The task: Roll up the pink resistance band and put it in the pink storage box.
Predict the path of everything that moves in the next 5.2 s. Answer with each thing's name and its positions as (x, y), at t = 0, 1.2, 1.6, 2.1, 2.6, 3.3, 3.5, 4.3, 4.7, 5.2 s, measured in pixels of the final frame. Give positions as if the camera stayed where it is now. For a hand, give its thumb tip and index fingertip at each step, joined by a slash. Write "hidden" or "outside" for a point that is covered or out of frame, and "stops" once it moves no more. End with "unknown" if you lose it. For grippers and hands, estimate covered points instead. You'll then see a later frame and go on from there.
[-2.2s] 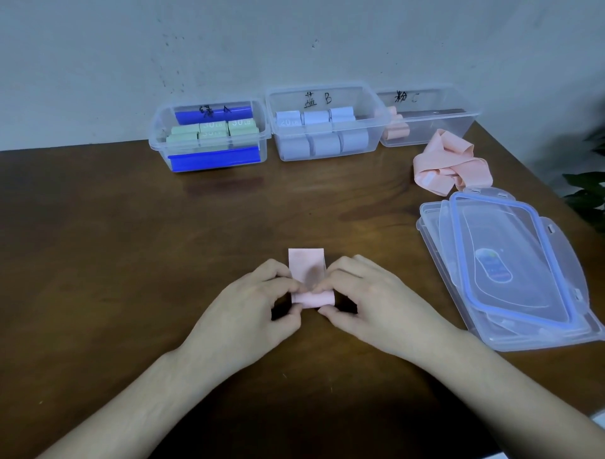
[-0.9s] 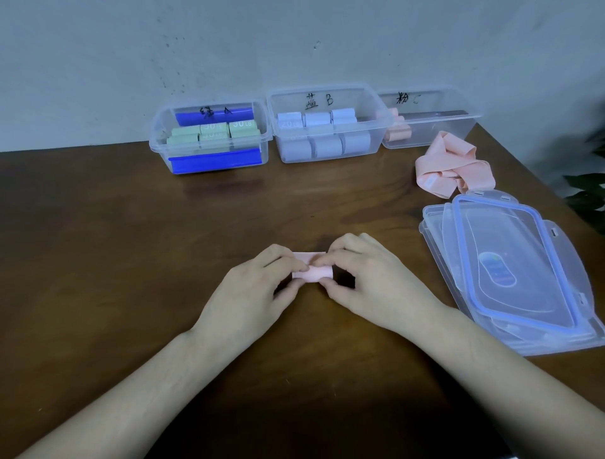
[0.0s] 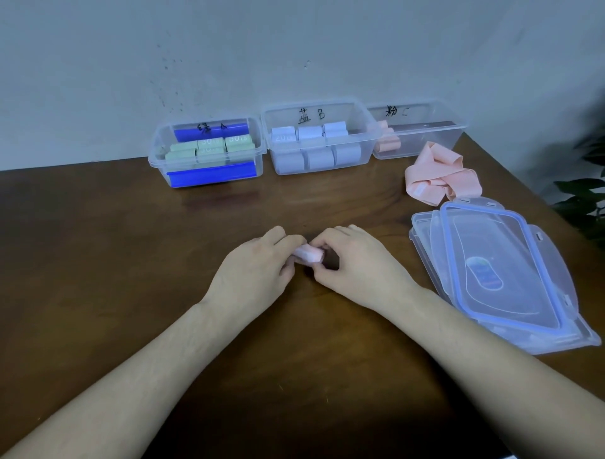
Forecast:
pink resistance band: (308, 254) (440, 119) (434, 99) (402, 137) (395, 147) stops
pink resistance band: (439, 180) (439, 180) (439, 180) (439, 180) (439, 180) (439, 180) (437, 180) (335, 192) (273, 264) (289, 270)
left hand: (288, 261)/(301, 243) (436, 128)/(435, 96) (427, 87)/(423, 88) (385, 135)/(390, 136) (382, 134)/(388, 136) (437, 158)/(433, 147) (427, 183)/(420, 172) (281, 224)/(286, 209) (233, 210)/(235, 204) (276, 202)/(266, 182)
right hand: (311, 264)/(308, 250) (445, 127)/(440, 115) (440, 100)/(438, 102) (412, 134)/(407, 135) (403, 149)/(405, 140) (449, 155)/(443, 150) (448, 172)/(445, 169) (346, 179)/(344, 186) (274, 264)/(266, 267) (292, 292)/(294, 258)

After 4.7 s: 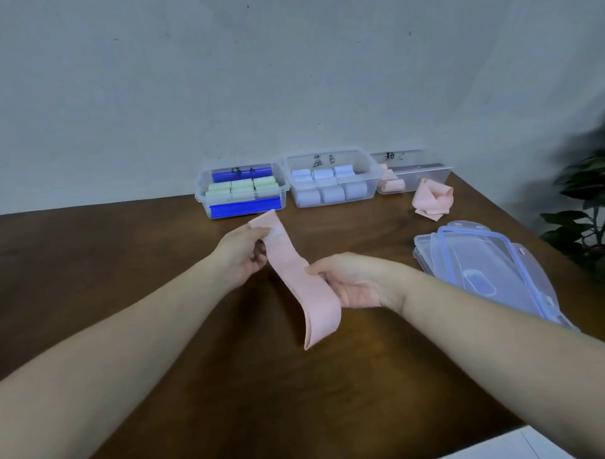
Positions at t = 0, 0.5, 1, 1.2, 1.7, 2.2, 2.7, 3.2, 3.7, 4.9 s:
pink resistance band: (301, 277) (312, 285) (312, 278) (313, 283) (315, 285) (314, 285) (314, 287) (313, 285) (312, 283) (310, 275)
left hand: (269, 232)/(269, 228) (301, 227)/(291, 212) (317, 325)/(321, 319) (320, 357)/(321, 340) (319, 360)/(323, 349) (323, 354)/(328, 347) (321, 358)/(326, 348) (320, 354)/(325, 347) (316, 344)/(321, 343) (315, 329)/(319, 324)
right hand: (305, 273)/(297, 278) (319, 298)/(319, 272) (334, 334)/(319, 318) (341, 351)/(326, 335) (339, 350)/(331, 349) (341, 353)/(329, 346) (339, 355)/(330, 346) (340, 345)/(332, 343) (337, 342)/(330, 338) (335, 326)/(326, 319)

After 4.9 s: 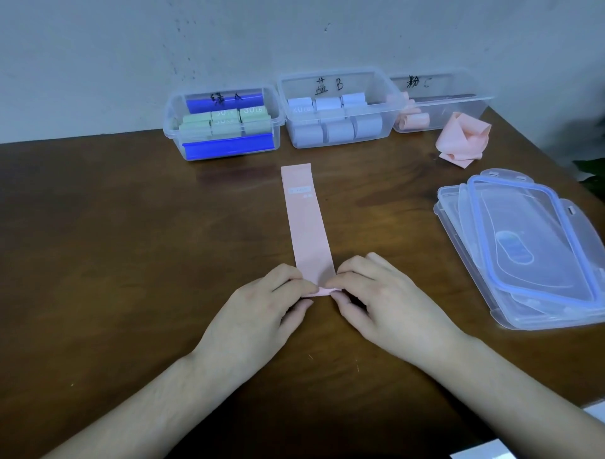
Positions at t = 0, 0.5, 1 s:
left hand: (311, 304)/(316, 296) (307, 295)/(314, 287) (299, 279)/(309, 269)
right hand: (335, 298)/(325, 289) (333, 288)/(322, 280) (335, 279)/(322, 270)

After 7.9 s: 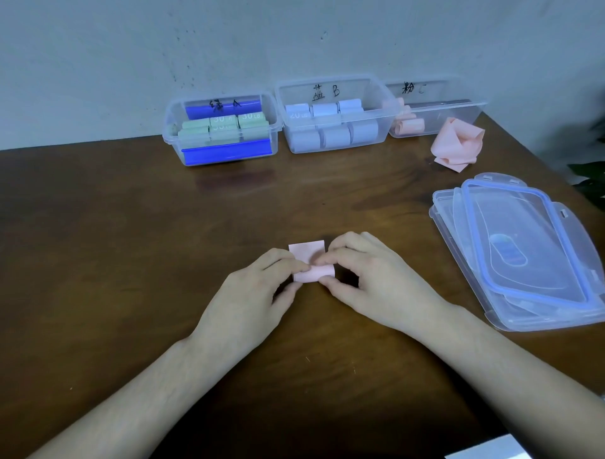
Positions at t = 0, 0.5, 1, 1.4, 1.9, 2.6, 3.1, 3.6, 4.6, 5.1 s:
pink resistance band: (312, 268) (312, 259) (310, 250) (309, 240) (312, 238) (335, 237) (450, 148) (451, 92) (417, 103) (411, 102)
right hand: (325, 281)/(314, 262) (323, 269)/(313, 249) (319, 255)/(310, 238) (318, 247)/(307, 232) (317, 256)/(316, 233) (360, 259)/(350, 230) (466, 155)/(446, 144) (459, 96)/(447, 91) (425, 100)/(418, 97) (419, 99)/(420, 99)

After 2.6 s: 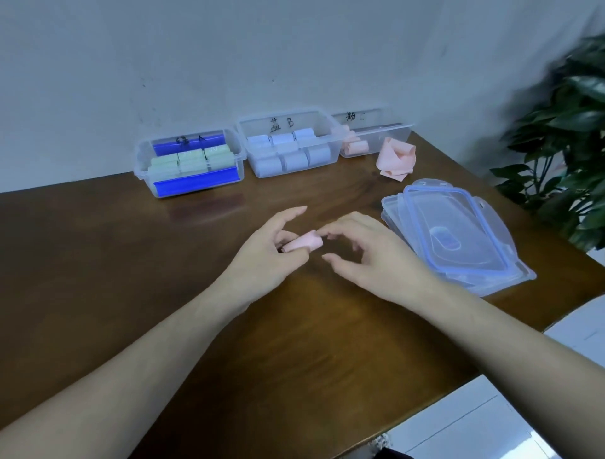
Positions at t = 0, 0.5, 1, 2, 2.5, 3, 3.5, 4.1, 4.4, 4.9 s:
pink resistance band: (302, 242) (386, 161) (383, 118) (360, 128) stops
pink resistance band: (396, 158) (396, 158) (396, 158) (396, 158) (396, 158) (396, 158) (396, 158) (396, 158) (398, 156) (373, 134)
left hand: (312, 247)/(308, 203) (390, 169)/(394, 134) (387, 124)/(387, 94) (344, 127)/(341, 130) (346, 130)/(341, 133) (348, 129)/(343, 131) (357, 122)/(354, 123) (395, 153)/(396, 142) (405, 159)/(399, 133) (368, 150)/(370, 148)
right hand: (326, 257)/(314, 235) (399, 166)/(383, 159) (389, 122)/(380, 119) (366, 126)/(360, 124) (361, 125)/(362, 126) (360, 126)/(357, 124) (364, 117)/(360, 113) (410, 125)/(413, 129) (409, 136)/(402, 149) (388, 94)/(388, 112)

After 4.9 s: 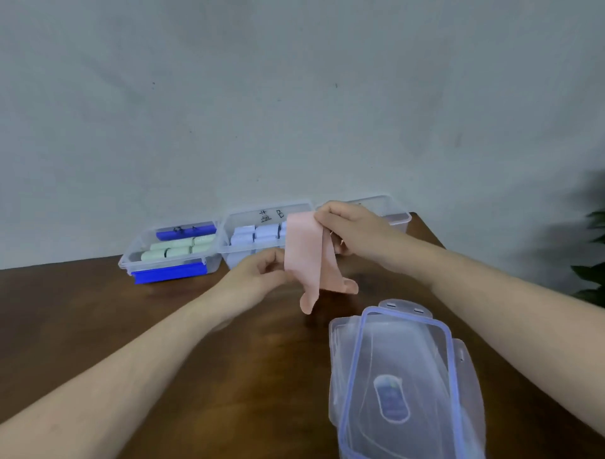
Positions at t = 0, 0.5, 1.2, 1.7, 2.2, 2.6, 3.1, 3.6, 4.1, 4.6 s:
pink resistance band: (312, 251) (204, 301) (195, 320) (210, 327) (228, 318) (219, 324) (209, 327) (199, 354) (227, 363) (213, 371)
left hand: (294, 272)/(299, 269) (175, 301)/(184, 293) (156, 305)/(174, 297) (175, 328)/(181, 330) (224, 311)/(236, 301) (191, 291)/(213, 284) (167, 281)/(180, 274) (183, 290)/(182, 284) (230, 286)/(236, 288) (207, 352)/(211, 351)
right hand: (319, 215)/(319, 232) (195, 251)/(197, 270) (189, 318)/(182, 327) (212, 281)/(206, 280) (204, 248)/(203, 249) (217, 291)/(226, 290) (211, 346)/(211, 346) (171, 401)/(187, 385) (208, 395)/(241, 423) (215, 430)/(214, 421)

